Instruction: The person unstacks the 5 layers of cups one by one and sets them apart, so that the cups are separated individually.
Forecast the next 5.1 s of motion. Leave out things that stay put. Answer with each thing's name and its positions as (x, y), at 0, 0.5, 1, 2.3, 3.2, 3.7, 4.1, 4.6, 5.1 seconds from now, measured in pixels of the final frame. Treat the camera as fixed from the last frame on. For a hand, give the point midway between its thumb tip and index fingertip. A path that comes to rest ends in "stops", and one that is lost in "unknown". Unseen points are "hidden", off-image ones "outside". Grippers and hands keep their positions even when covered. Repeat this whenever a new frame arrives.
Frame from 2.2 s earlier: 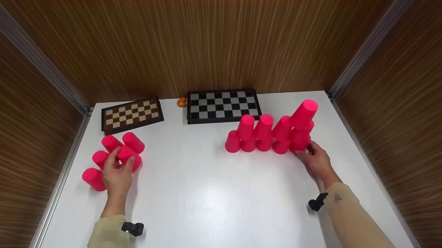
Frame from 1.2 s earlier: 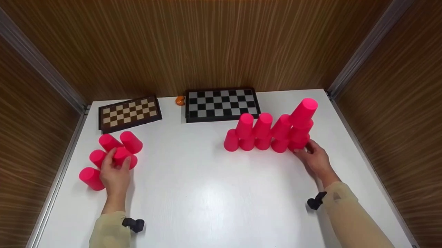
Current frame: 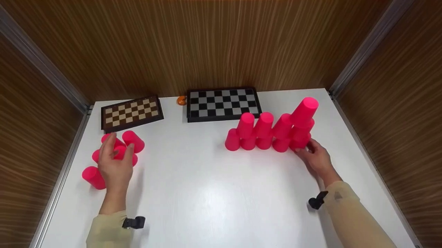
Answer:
pink plastic cup: (305, 112) (305, 112) (305, 112) (294, 103) (189, 130) (141, 159) (121, 171) stops
left hand: (128, 137) (196, 93) (288, 84) (303, 97) (191, 122) (142, 151) (121, 162) stops

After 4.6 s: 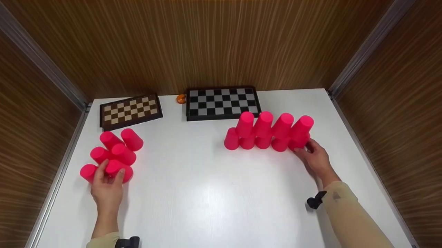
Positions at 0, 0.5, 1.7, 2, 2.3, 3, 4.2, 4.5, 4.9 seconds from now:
pink plastic cup: (244, 124) (244, 124) (244, 124) (244, 124) (244, 124) (246, 122) (160, 133) (153, 137) (151, 137)
left hand: (119, 162) (119, 163) (172, 129) (220, 120) (247, 113) (252, 115) (162, 125) (155, 129) (153, 130)

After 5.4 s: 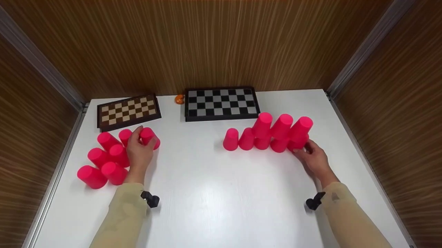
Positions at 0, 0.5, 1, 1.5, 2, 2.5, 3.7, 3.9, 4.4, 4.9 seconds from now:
pink plastic cup: (231, 139) (231, 139) (231, 139) (231, 139) (232, 139) (231, 138) (154, 154) (149, 155) (145, 154) (144, 153)
left hand: (152, 130) (159, 120) (211, 118) (235, 127) (238, 132) (237, 132) (156, 146) (151, 147) (148, 147) (147, 146)

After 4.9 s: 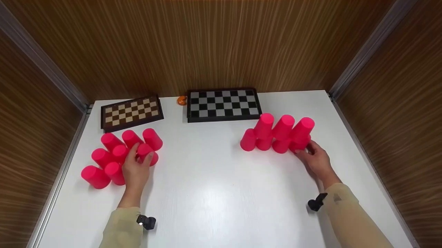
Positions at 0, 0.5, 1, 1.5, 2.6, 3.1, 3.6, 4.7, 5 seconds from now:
pink plastic cup: (264, 125) (264, 125) (264, 125) (264, 125) (265, 124) (240, 127) (196, 144) (140, 173) (140, 172)
left hand: (150, 147) (149, 147) (148, 139) (208, 122) (272, 118) (245, 120) (200, 137) (141, 167) (142, 166)

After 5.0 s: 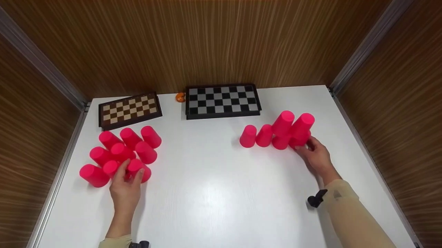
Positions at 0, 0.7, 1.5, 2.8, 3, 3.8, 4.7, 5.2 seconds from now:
pink plastic cup: (282, 123) (282, 123) (282, 123) (282, 123) (284, 121) (252, 119) (177, 131) (173, 134)
left hand: (141, 164) (140, 162) (161, 140) (294, 111) (293, 114) (259, 112) (180, 123) (176, 126)

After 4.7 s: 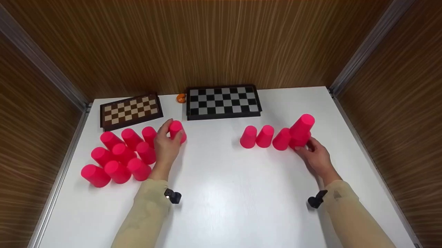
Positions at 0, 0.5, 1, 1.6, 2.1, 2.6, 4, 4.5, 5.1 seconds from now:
pink plastic cup: (303, 126) (303, 126) (303, 126) (303, 126) (303, 126) (303, 126) (305, 126) (284, 117) (226, 120)
left hand: (181, 124) (177, 127) (176, 126) (174, 126) (182, 117) (250, 102) (312, 119) (292, 111) (232, 112)

